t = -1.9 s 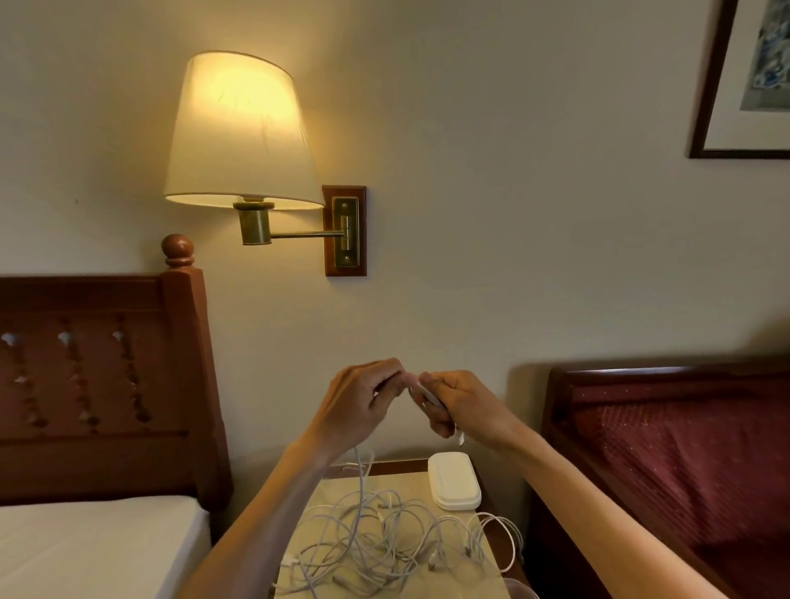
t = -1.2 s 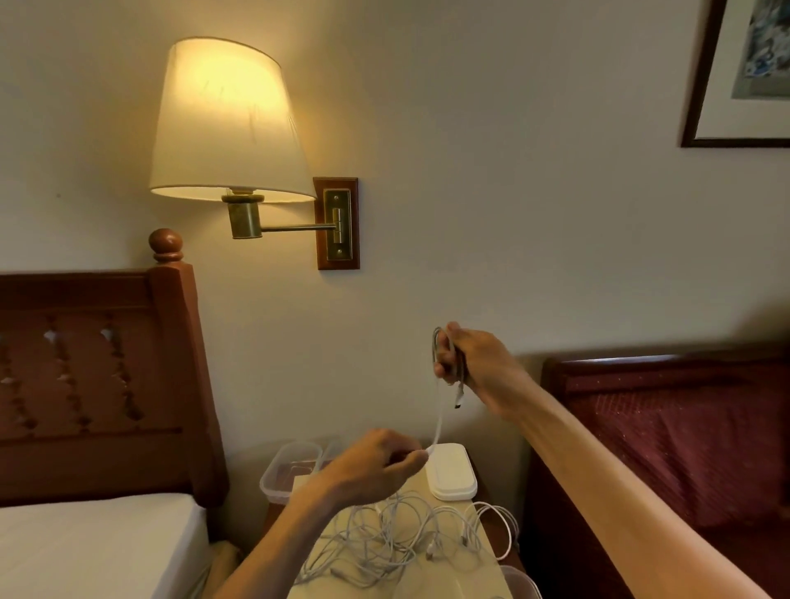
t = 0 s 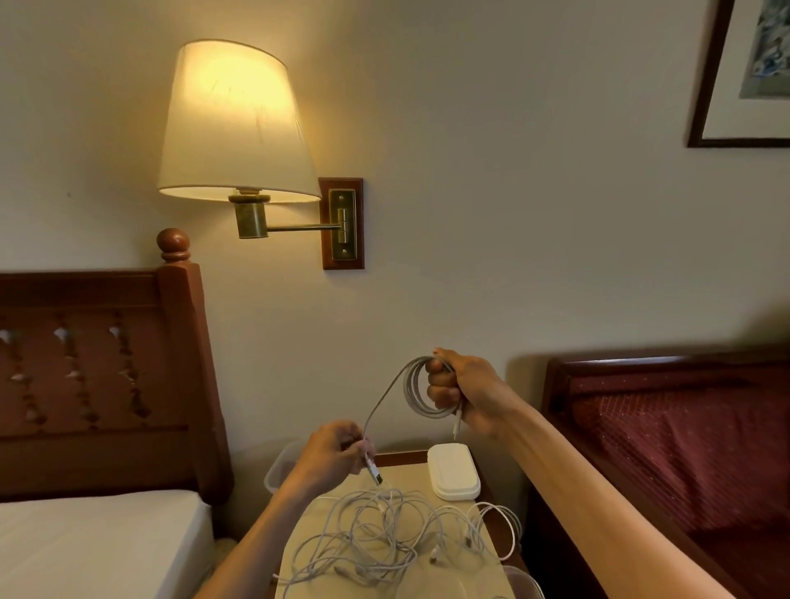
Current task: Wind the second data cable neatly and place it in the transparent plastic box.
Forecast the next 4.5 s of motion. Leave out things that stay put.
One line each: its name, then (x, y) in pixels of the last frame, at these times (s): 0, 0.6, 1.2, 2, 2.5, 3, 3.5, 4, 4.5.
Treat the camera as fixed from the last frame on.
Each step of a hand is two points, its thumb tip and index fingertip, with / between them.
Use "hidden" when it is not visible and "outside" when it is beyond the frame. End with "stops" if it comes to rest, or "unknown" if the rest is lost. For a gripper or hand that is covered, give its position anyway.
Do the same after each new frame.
white USB data cable: (423, 387) (409, 381) (408, 365) (400, 331) (386, 347) (391, 360) (387, 368) (390, 373) (392, 366)
left hand: (363, 445)/(368, 452) (379, 377)/(392, 371) (409, 355)/(422, 365) (405, 459)/(413, 465) (371, 298)/(394, 337) (395, 324)/(404, 356) (375, 331)/(380, 373) (371, 337)/(381, 378) (365, 327)/(395, 349)
right hand: (439, 348)/(438, 369) (425, 349)/(426, 366) (424, 327)/(420, 358) (415, 291)/(408, 316) (397, 298)/(393, 337) (404, 313)/(387, 347) (414, 363)/(413, 371) (402, 361)/(404, 361) (390, 364)/(417, 341)

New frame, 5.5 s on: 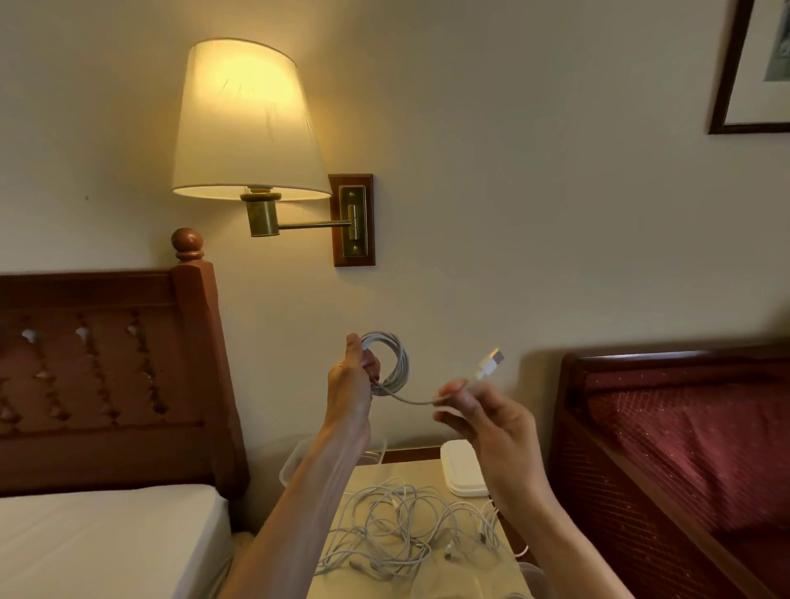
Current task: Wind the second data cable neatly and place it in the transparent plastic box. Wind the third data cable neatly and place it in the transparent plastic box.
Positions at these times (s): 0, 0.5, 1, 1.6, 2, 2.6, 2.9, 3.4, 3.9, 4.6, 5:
white USB data cable: (388, 364) (409, 375) (409, 380) (415, 393) (444, 491) outside outside outside outside outside outside
white USB data cable with red-tipped plug: hidden hidden hidden hidden (408, 529) (408, 529) (408, 529) (408, 529) (408, 529) (381, 453) (388, 456)
left hand: (354, 335)/(371, 366) (378, 342)/(399, 362) (376, 344)/(407, 380) (385, 362)/(384, 364) (409, 462)/(412, 453) outside outside outside (406, 547)/(408, 538) (352, 402)/(353, 402) (357, 444)/(361, 458)
right hand: (460, 389)/(445, 397) (441, 379)/(425, 375) (425, 370)/(415, 351) (431, 383)/(421, 364) (458, 474)/(446, 461) outside outside outside/(508, 590) (459, 544)/(449, 539) (424, 499)/(425, 500) (411, 431)/(408, 431)

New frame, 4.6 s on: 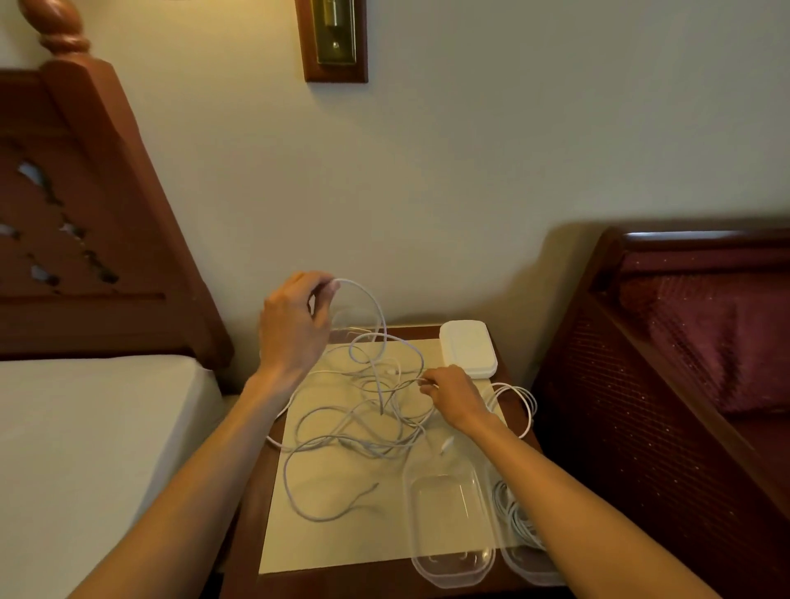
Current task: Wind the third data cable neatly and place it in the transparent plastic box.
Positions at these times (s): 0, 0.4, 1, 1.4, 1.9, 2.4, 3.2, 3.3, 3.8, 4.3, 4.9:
white USB data cable with red-tipped plug: (373, 346) (381, 353) (360, 281) (369, 299) (372, 264) (372, 243) (343, 243) (339, 257) (322, 188) (313, 354) (396, 278)
left hand: (335, 282)/(336, 282) (343, 333)/(348, 350) (180, 282)/(201, 278) (243, 214)/(265, 227) (297, 102)/(309, 100) (177, 145)/(200, 191) (304, 122)/(320, 162) (287, 127)/(291, 213) (264, 192)/(238, 247) (303, 185)/(316, 220) (345, 270)/(338, 309)
right hand: (422, 384)/(422, 384) (412, 318)/(408, 318) (481, 231)/(482, 240) (466, 236)/(454, 218) (380, 324)/(378, 289) (489, 243)/(476, 234) (458, 237)/(450, 246) (472, 216)/(457, 227) (489, 196)/(535, 243) (358, 283)/(359, 304) (527, 186)/(491, 218)

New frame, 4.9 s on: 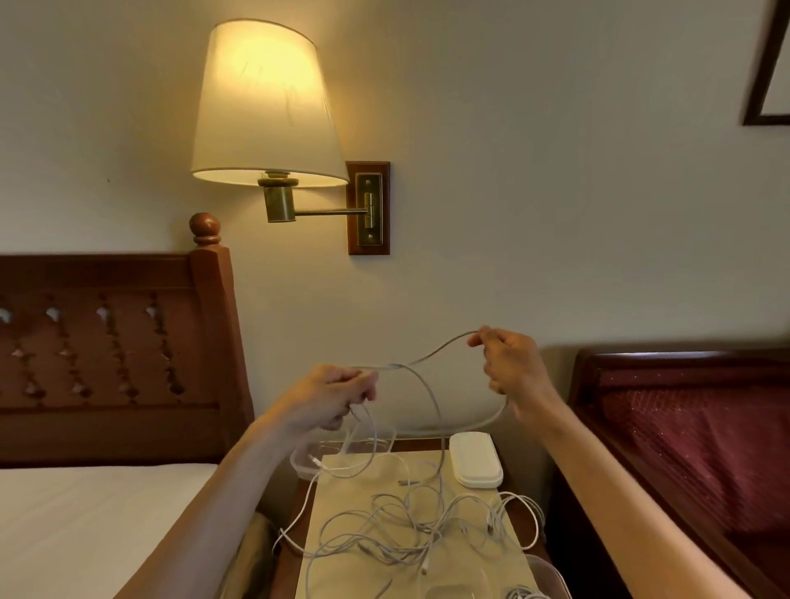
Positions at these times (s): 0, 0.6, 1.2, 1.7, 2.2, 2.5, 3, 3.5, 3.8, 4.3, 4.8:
white USB data cable with red-tipped plug: (410, 377) (402, 392) (394, 347) (382, 391) (374, 294) (394, 334) (374, 338) (423, 377) (432, 394) (425, 372) (449, 331)
left hand: (379, 375)/(374, 400) (376, 310)/(397, 328) (256, 253)/(280, 260) (345, 251)/(359, 266) (295, 247)/(300, 266) (386, 350)/(374, 288) (304, 312)/(314, 329) (409, 452)/(384, 474) (446, 408)/(406, 433) (417, 323)/(415, 348) (371, 367)/(376, 395)
right hand: (486, 325)/(467, 344) (415, 386)/(410, 347) (514, 405)/(510, 414) (471, 334)/(466, 325) (453, 343)/(449, 370) (426, 329)/(425, 355) (463, 365)/(465, 393) (462, 302)/(441, 311) (428, 330)/(413, 356) (433, 336)/(426, 362) (480, 302)/(485, 312)

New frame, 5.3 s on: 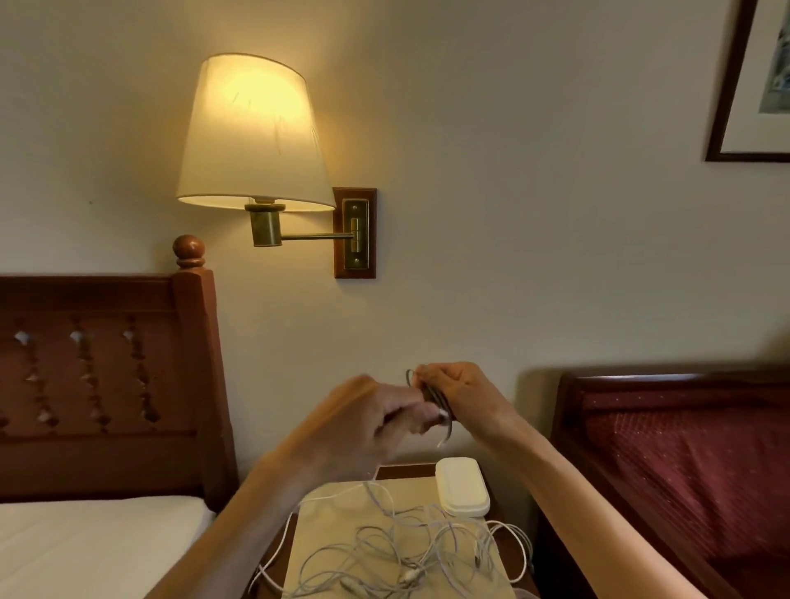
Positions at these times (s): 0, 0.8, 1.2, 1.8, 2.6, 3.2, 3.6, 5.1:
white USB data cable with red-tipped plug: (431, 401) (459, 339) (421, 409) (441, 364) (412, 409) (432, 374) (407, 413) (418, 406)
left hand: (438, 408)/(422, 434) (367, 429)/(369, 453) (412, 378)/(391, 407) (331, 399)/(331, 420) (378, 376)/(360, 388) (434, 448)/(400, 472) (392, 368)/(386, 384) (364, 383)/(371, 401)
right hand: (422, 362)/(412, 398) (490, 299)/(488, 313) (414, 365)/(407, 407) (472, 324)/(471, 341) (418, 363)/(418, 398) (432, 338)/(419, 364) (407, 372)/(396, 403) (426, 358)/(433, 392)

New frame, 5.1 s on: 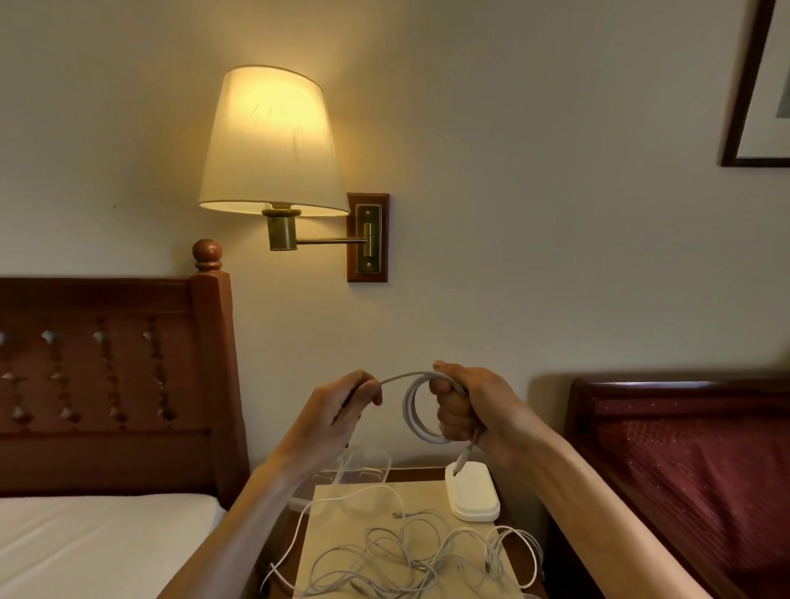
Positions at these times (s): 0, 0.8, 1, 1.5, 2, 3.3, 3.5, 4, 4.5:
white USB data cable with red-tipped plug: (431, 408) (412, 397) (406, 384) (404, 368) (399, 386) (394, 382) (394, 384) (389, 364) (414, 380)
left hand: (379, 384)/(385, 402) (397, 385)/(418, 388) (400, 388)/(410, 391) (376, 378)/(408, 443) (395, 339)/(407, 385) (371, 341)/(373, 384) (371, 346)/(372, 382) (361, 331)/(365, 365) (381, 350)/(389, 391)
right hand: (439, 361)/(447, 394) (430, 359)/(429, 385) (425, 345)/(417, 372) (410, 323)/(409, 355) (403, 332)/(407, 374) (409, 381)/(417, 382) (421, 416)/(416, 380) (412, 430)/(426, 391) (449, 393)/(436, 388)

